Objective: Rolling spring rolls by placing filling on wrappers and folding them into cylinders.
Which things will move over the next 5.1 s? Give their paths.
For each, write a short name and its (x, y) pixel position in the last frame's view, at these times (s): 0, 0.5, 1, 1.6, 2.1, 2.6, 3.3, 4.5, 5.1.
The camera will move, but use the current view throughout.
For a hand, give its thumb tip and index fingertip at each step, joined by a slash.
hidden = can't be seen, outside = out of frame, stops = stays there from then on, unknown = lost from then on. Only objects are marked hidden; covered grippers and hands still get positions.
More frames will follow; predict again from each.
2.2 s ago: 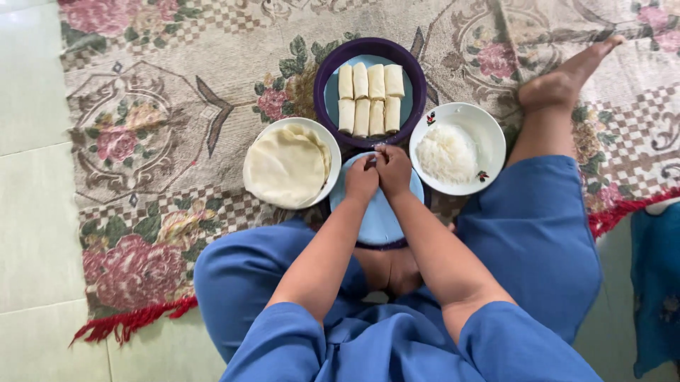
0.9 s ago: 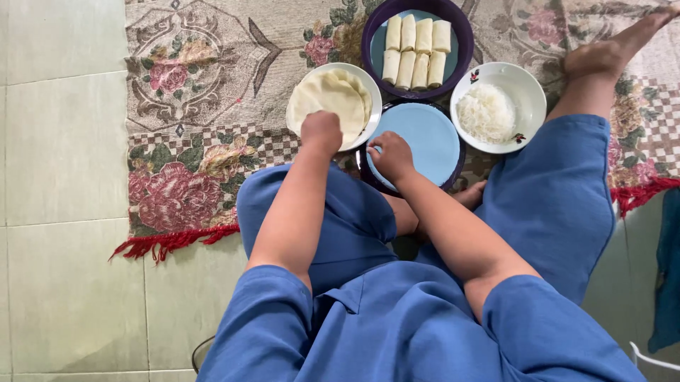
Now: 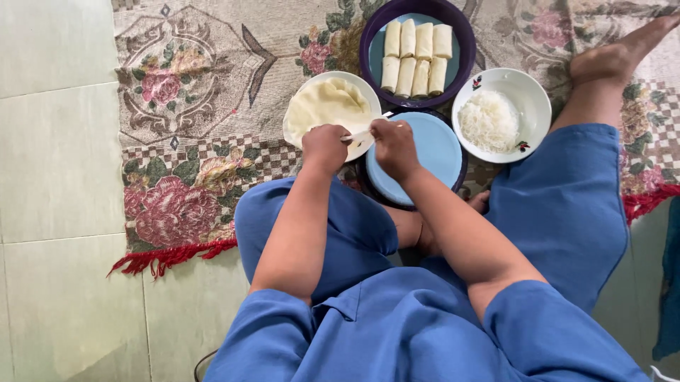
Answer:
thin round spring roll wrapper: (359, 136) (433, 140) (421, 156) stops
pinch of white shredded filling: hidden hidden hidden hidden hidden hidden hidden (482, 134) (414, 178)
left hand: (343, 139)/(349, 141) (410, 123)/(416, 117) (393, 175)/(394, 178) (380, 169)/(364, 155) (383, 163)/(367, 143) (418, 162)/(416, 160) (468, 140)/(466, 135) (478, 133)/(474, 127) (416, 174)/(416, 171)
right hand: (373, 132)/(372, 135) (462, 120)/(464, 118) (428, 192)/(431, 194) (447, 168)/(452, 154) (448, 176)/(451, 165) (475, 154)/(474, 152) (475, 141)/(487, 120) (488, 132)/(488, 133) (411, 181)/(419, 185)

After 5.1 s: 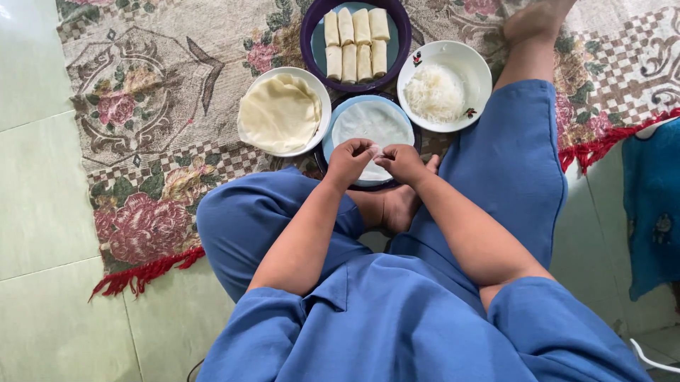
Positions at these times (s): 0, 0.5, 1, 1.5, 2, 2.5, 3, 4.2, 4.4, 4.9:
pinch of white shredded filling: (375, 154) (377, 159) (374, 166) (374, 164) (375, 166) (374, 167) (367, 168) (370, 166) (372, 166) hidden
left hand: (373, 148)/(373, 146) (374, 157)/(375, 153) (362, 166)/(361, 155) (358, 162)/(360, 164) (367, 166)/(371, 161) (360, 165)/(368, 163) (352, 159)/(357, 159) (352, 155)/(356, 149) (358, 164)/(364, 160) (383, 153)/(384, 157)
right hand: (375, 159)/(384, 162) (374, 166)/(374, 154) (385, 167)/(381, 156) (382, 162)/(377, 154) (385, 165)/(379, 162) (384, 165)/(379, 163) (376, 167)/(374, 163) (386, 159)/(384, 156) (378, 166)/(375, 161) (388, 150)/(388, 151)

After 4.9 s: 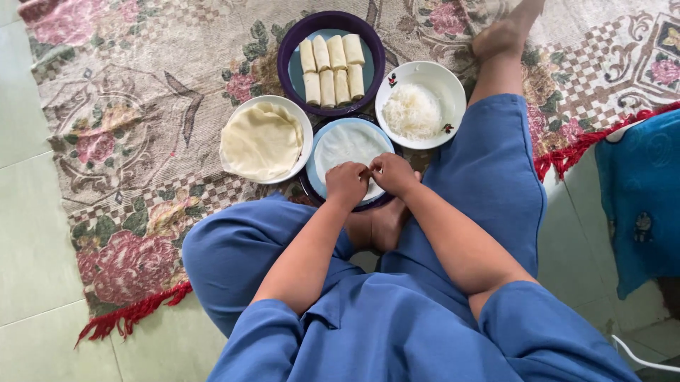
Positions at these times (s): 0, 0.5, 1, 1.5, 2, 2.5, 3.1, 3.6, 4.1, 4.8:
pinch of white shredded filling: hidden hidden hidden (421, 113) (414, 114) (357, 176) (358, 180) (356, 187) stops
left hand: (365, 175)/(367, 178) (405, 132)/(403, 127) (411, 127)/(411, 115) (424, 116)/(420, 113) (407, 112)/(407, 112) (351, 174)/(348, 169) (353, 180)/(354, 175) (345, 191)/(352, 176) stops
right hand: (370, 171)/(371, 171) (418, 126)/(418, 118) (415, 125)/(418, 125) (428, 108)/(425, 105) (415, 116)/(417, 113) (360, 177)/(360, 174) (355, 181)/(354, 176) (362, 189)/(354, 183) (362, 186)/(359, 173) (365, 182)/(360, 178)

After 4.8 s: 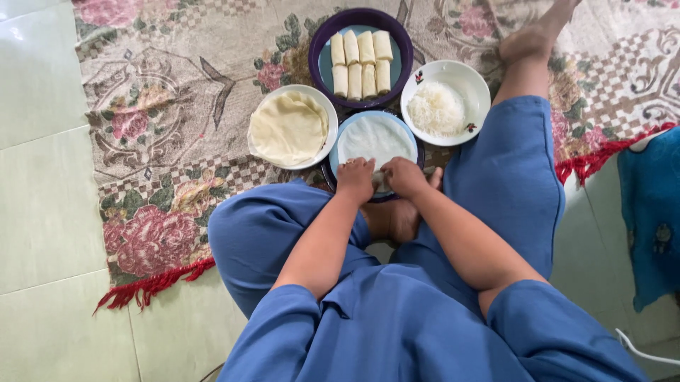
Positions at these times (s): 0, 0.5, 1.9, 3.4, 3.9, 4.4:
left hand: (367, 175)/(374, 164) (367, 174)/(375, 170) (367, 169)/(373, 168) (356, 175)/(361, 177) (364, 172)/(366, 165) (366, 172)/(372, 163)
right hand: (386, 173)/(381, 169) (381, 172)/(378, 171) (389, 168)/(382, 167) (382, 174)/(380, 171) (394, 172)/(391, 161) (401, 166)/(391, 161)

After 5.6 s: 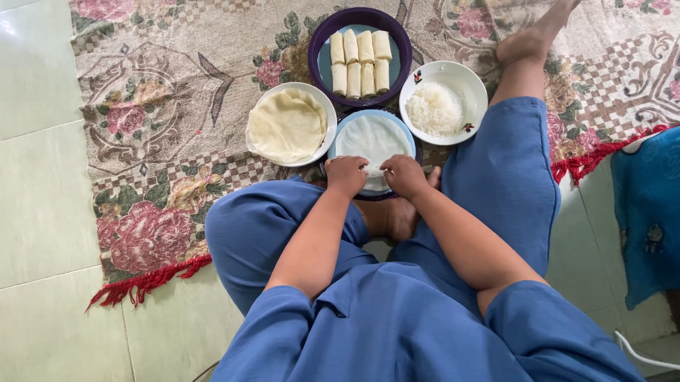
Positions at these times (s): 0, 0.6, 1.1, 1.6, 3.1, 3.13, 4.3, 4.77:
pinch of white shredded filling: hidden hidden hidden (436, 112) (367, 169) (366, 169) (371, 172) (371, 174)
left hand: (365, 168)/(368, 163) (393, 153)/(391, 157) (422, 123)/(420, 114) (442, 122)/(440, 103) (361, 170)/(361, 166) stops
right hand: (385, 170)/(382, 168) (399, 147)/(399, 145) (431, 124)/(436, 108) (440, 103)/(443, 103) (374, 171)/(373, 170) (375, 171)/(374, 169) (379, 176)/(374, 166) (383, 171)/(381, 169)

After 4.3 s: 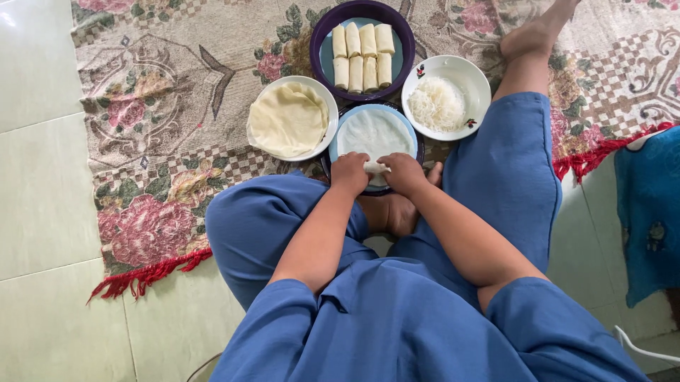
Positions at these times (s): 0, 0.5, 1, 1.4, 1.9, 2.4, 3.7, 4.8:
pinch of white shredded filling: hidden hidden hidden hidden hidden hidden (449, 97) (372, 167)
left hand: (363, 169)/(370, 161) (363, 170)/(366, 165) (361, 164)/(364, 167) (381, 153)/(382, 158) (417, 121)/(415, 122) (428, 119)/(428, 102) (454, 104)/(445, 96) (359, 166)/(362, 163)
right hand: (383, 171)/(378, 160) (387, 166)/(386, 164) (384, 164)/(385, 164) (393, 151)/(393, 149) (438, 115)/(439, 111) (435, 111)/(435, 108) (455, 92)/(456, 93) (385, 162)/(382, 158)

